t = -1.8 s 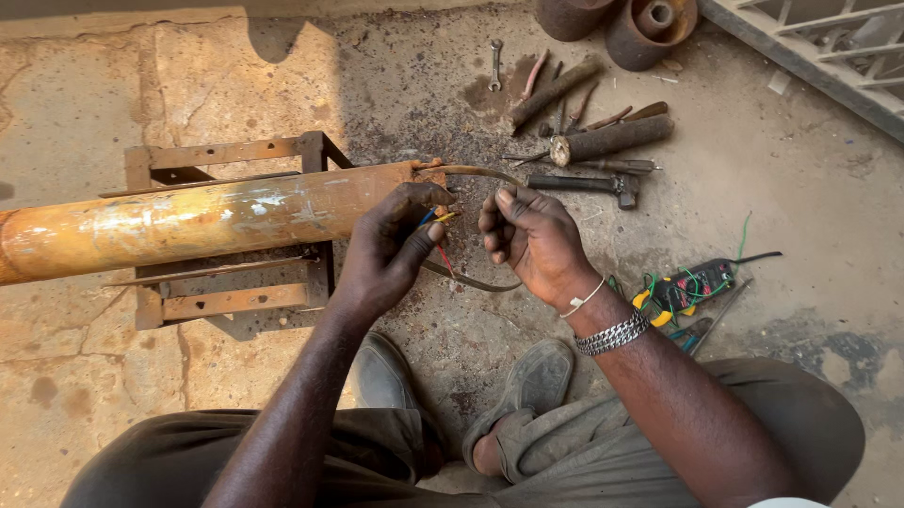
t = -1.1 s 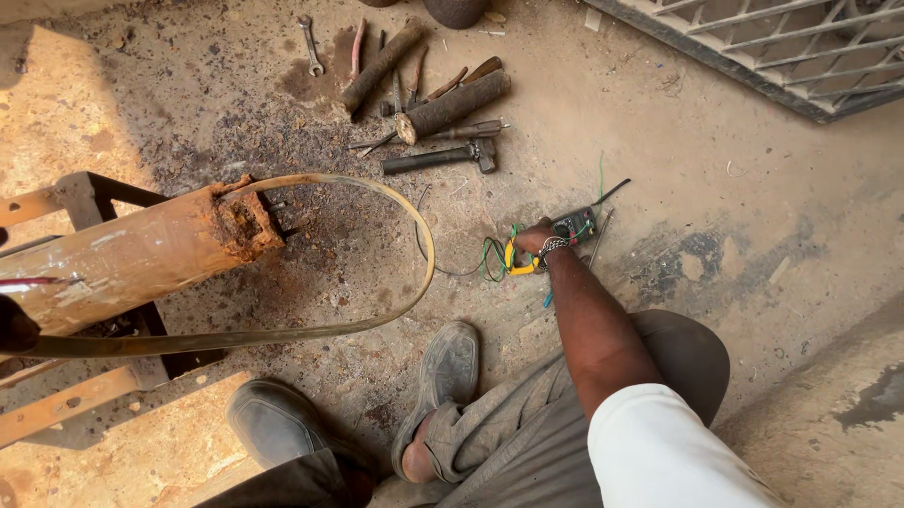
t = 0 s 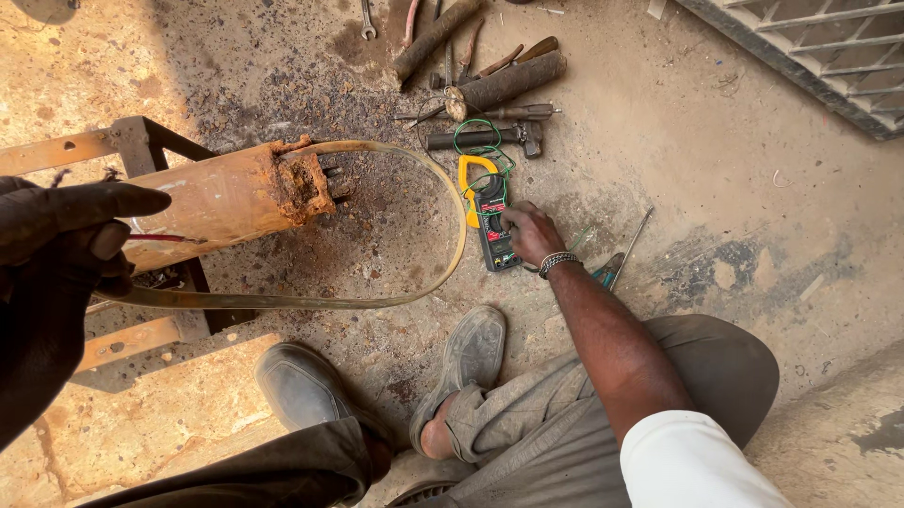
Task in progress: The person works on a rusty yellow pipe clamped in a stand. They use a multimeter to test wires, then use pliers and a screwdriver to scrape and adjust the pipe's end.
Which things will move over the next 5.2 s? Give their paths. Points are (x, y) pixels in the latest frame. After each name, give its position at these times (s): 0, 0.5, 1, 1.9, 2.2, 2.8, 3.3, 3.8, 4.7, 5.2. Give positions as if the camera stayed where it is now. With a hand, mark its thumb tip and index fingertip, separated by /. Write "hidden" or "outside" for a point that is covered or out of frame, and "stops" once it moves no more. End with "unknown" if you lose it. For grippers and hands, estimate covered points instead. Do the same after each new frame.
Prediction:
clamp multimeter with yellow jaws: (489, 214) (489, 219) (491, 216) (490, 215) (490, 215) (490, 215) (490, 215) (485, 214) (439, 225) (421, 214)
flat cable with coloured wire ends: (434, 285) (433, 290) (435, 284) (427, 283) (429, 281) (434, 288) (433, 267) (433, 288) (449, 295) (459, 221)
green and black test leads: (482, 144) (482, 144) (482, 144) (482, 144) (482, 144) (514, 141) (443, 105) (497, 121) (600, 100) (439, 249)
left hand: (121, 211)/(147, 199) (126, 228)/(160, 211) (129, 231)/(161, 213) (48, 209)/(73, 186) (36, 198)/(59, 174) outside outside (157, 277)/(106, 258) (204, 242)/(191, 246) (328, 253)/(327, 243)
right hand: (516, 231)/(507, 222) (501, 233)/(495, 222) (498, 226)/(502, 219) (551, 228)/(552, 230) (535, 266)/(535, 257) (557, 107)/(564, 103) (471, 102)/(453, 76) (506, 1)/(493, 27) (772, 18)/(731, 26) (336, 328)/(337, 327)

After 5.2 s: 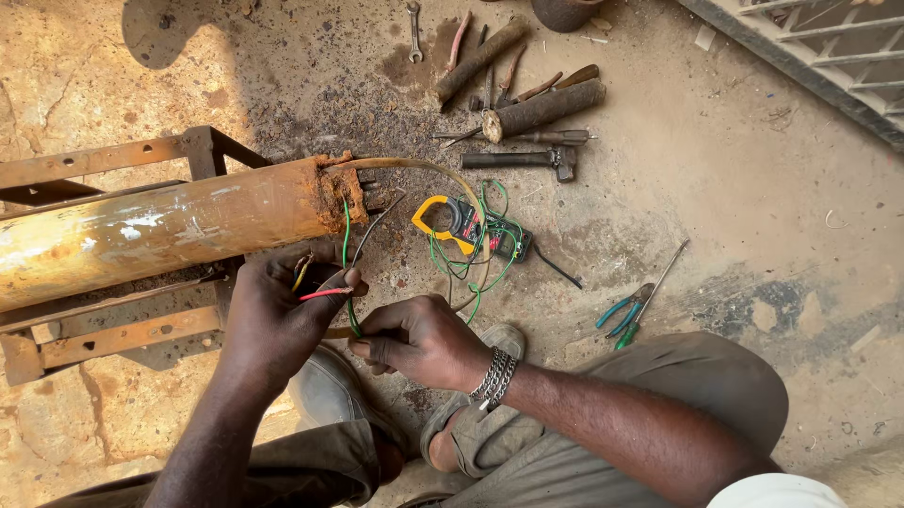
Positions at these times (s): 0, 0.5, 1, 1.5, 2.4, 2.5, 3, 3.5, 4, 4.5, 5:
flat cable with coloured wire ends: (486, 254) (474, 244) (447, 222) (429, 228) (427, 235) (436, 232) (459, 231) (453, 235) stops
green and black test leads: (466, 275) (481, 282) (414, 339) (417, 347) (415, 344) (420, 340) (395, 347) (391, 348) (474, 233) (470, 233) (464, 232)
left hand: (357, 275)/(358, 264) (373, 285)/(365, 279) (381, 293)/(380, 290) (387, 309)/(385, 309) (369, 303)/(365, 294) (364, 299)/(361, 297) (361, 299)/(352, 295) (362, 304)/(353, 300) (373, 304)/(361, 291) (369, 307)/(361, 297) (368, 311)/(358, 300)
right hand: (358, 347)/(359, 345) (374, 318)/(367, 331) (403, 284)/(379, 261) (424, 305)/(403, 292) (396, 298)/(388, 284) (393, 299)/(386, 285) (378, 302)/(375, 295) (371, 311)/(369, 296) (370, 318)/(368, 317) (366, 324)/(362, 321) (367, 326)/(370, 326)

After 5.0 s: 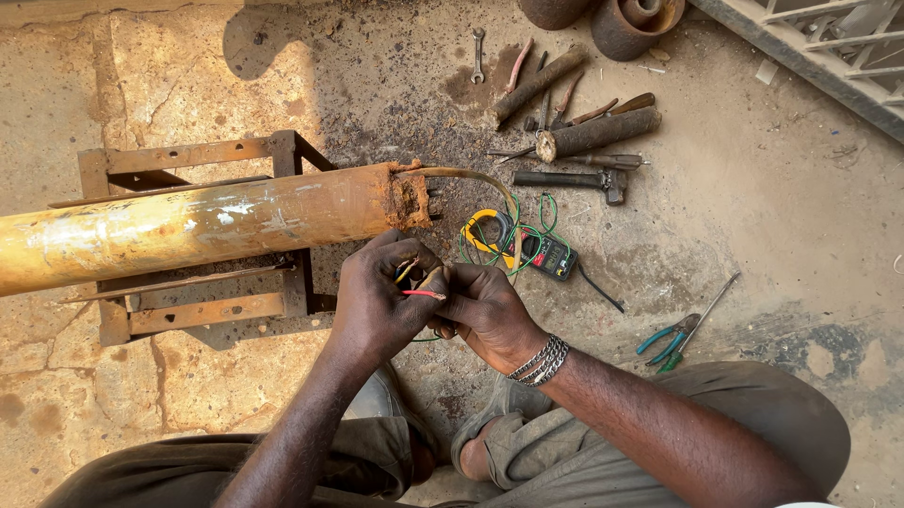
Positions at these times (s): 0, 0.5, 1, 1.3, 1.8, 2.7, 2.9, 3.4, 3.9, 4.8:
flat cable with coloured wire ends: (516, 226) (516, 224) (516, 221) (516, 223) (514, 222) (515, 223) (516, 224) (515, 211) (519, 226) (508, 203)
green and black test leads: (520, 230) (520, 230) (452, 314) (450, 319) (445, 324) (444, 324) (443, 325) (451, 317) (522, 237) (487, 238)
left hand: (438, 283)/(429, 273) (441, 276)/(432, 266) (430, 254)/(426, 242) (427, 266)/(424, 255) (435, 283)/(421, 271) (435, 285)/(420, 273) (435, 284)/(420, 272) (423, 252)/(416, 241) (453, 268)/(442, 254) (439, 271)/(450, 260)
right hand: (435, 297)/(436, 299) (435, 292)/(437, 286) (452, 267)/(443, 254) (444, 275)/(434, 263) (436, 284)/(428, 270) (436, 285)/(431, 275) (437, 284)/(432, 274) (459, 255)/(455, 248) (437, 284)/(429, 279) (472, 262)/(464, 253)

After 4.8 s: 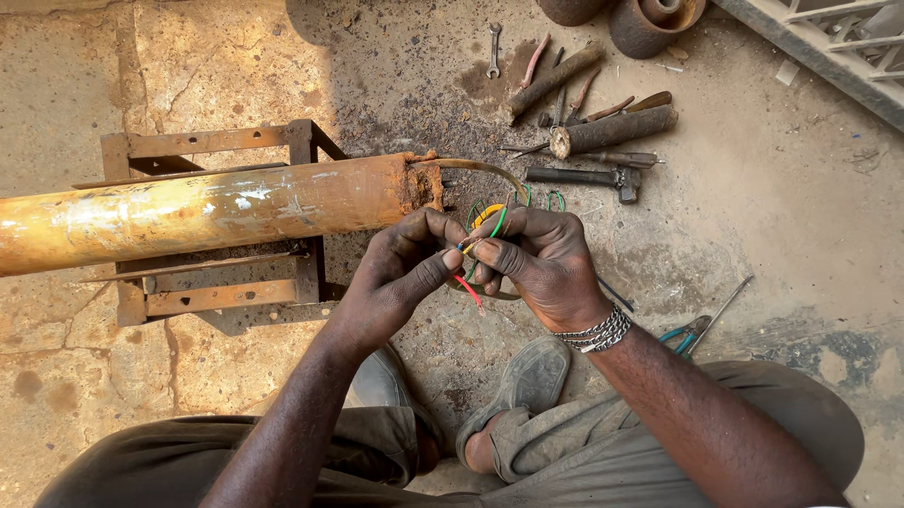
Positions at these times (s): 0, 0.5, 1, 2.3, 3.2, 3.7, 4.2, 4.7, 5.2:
flat cable with coloured wire ends: (521, 192) (528, 219) (523, 199) (529, 218) (530, 206) (533, 216) (529, 204) (532, 216) (534, 216)
green and black test leads: (500, 226) (519, 230) (485, 295) (526, 225) (472, 298) (464, 300) stops
left hand: (453, 257)/(463, 248) (452, 244)/(455, 260) (457, 254)/(462, 246) (437, 228)/(436, 234) (436, 230)/(442, 234) (428, 233)/(435, 232) (407, 214)/(412, 218) (425, 222)/(429, 225) (418, 216)/(422, 221)
right hand: (485, 251)/(477, 241) (444, 311)/(441, 301) (472, 267)/(473, 264) (452, 287)/(446, 270) (469, 253)/(470, 252) (469, 249)/(461, 251) (475, 246)/(468, 236) (472, 255)/(466, 251) (472, 254)/(470, 252)

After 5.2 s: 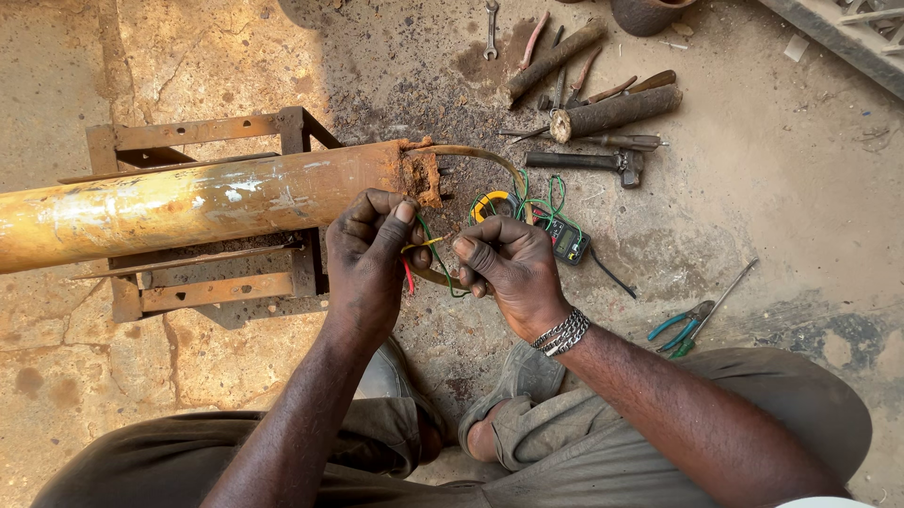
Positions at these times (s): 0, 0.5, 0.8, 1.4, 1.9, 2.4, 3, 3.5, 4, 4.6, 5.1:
clamp multimeter with yellow jaws: (537, 227) (537, 227) (537, 227) (537, 227) (537, 227) (537, 227) (532, 224) (529, 233) (629, 124) (401, 214) (433, 244)
flat cable with coloured wire ends: (527, 205) (524, 208) (523, 208) (524, 210) (523, 211) (526, 212) (509, 295) stops
green and black test leads: (456, 292) (519, 218) (520, 218) (520, 216) (521, 216) (457, 285) (554, 270) (547, 294) (518, 239) (490, 337) (507, 347)
left hand: (406, 207)/(410, 213) (407, 207)/(412, 216) (409, 209)/(415, 216) (414, 212)/(418, 220) (414, 213)/(419, 224) (398, 207)/(405, 218) (456, 287)/(440, 215) (465, 290)/(450, 227) (465, 283)/(436, 213) (369, 208)/(364, 170) (421, 222)/(414, 187)
right hand: (464, 245)/(462, 243) (420, 308)/(418, 275) (422, 303)/(423, 267) (426, 301)/(427, 282) (426, 312)/(431, 297) (441, 295)/(477, 286) (556, 256)/(578, 186) (540, 273)/(569, 228) (641, 129)/(631, 153) (435, 273)/(462, 197) (468, 276)/(459, 246)

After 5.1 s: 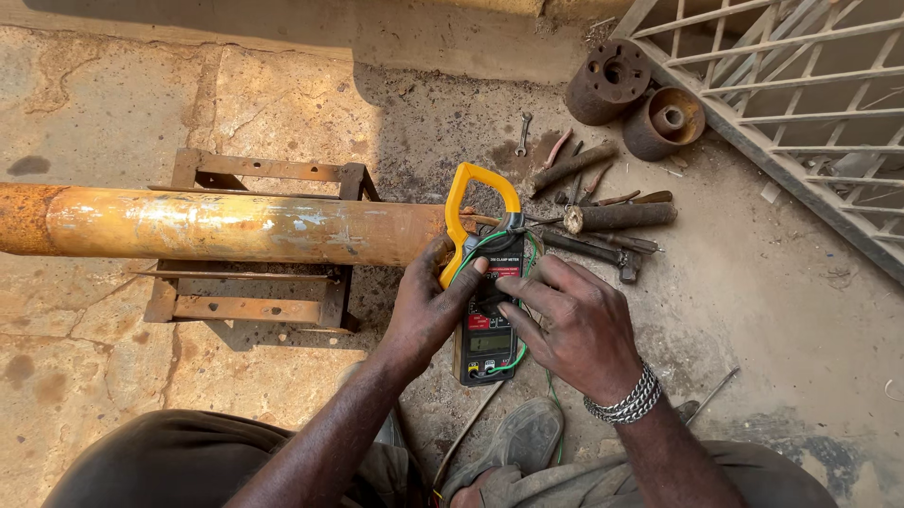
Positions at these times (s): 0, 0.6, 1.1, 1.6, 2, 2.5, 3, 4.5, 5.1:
clamp multimeter with yellow jaws: (487, 279) (495, 318) (530, 297) (457, 268) (476, 313) (412, 231) (454, 288) (434, 245) (428, 249)
green and black test leads: (544, 370) (518, 381) (566, 277) (623, 302) (501, 320) (460, 249) (493, 295) (445, 253) (454, 283)
left hand: (483, 260)/(473, 234) (500, 285)/(500, 274) (504, 271)/(502, 236) (469, 268)/(439, 219) (476, 273)/(467, 236) (393, 224)/(367, 194) (473, 290)/(439, 245) (399, 222)/(389, 200) (435, 259)/(387, 223)
right hand: (511, 311)/(508, 284) (519, 333)/(501, 331) (545, 322)/(552, 217) (601, 278)/(635, 292) (506, 268)/(532, 261) (439, 337)/(448, 298) (471, 297)/(485, 278) (406, 324)/(412, 340) (430, 339)/(480, 255)

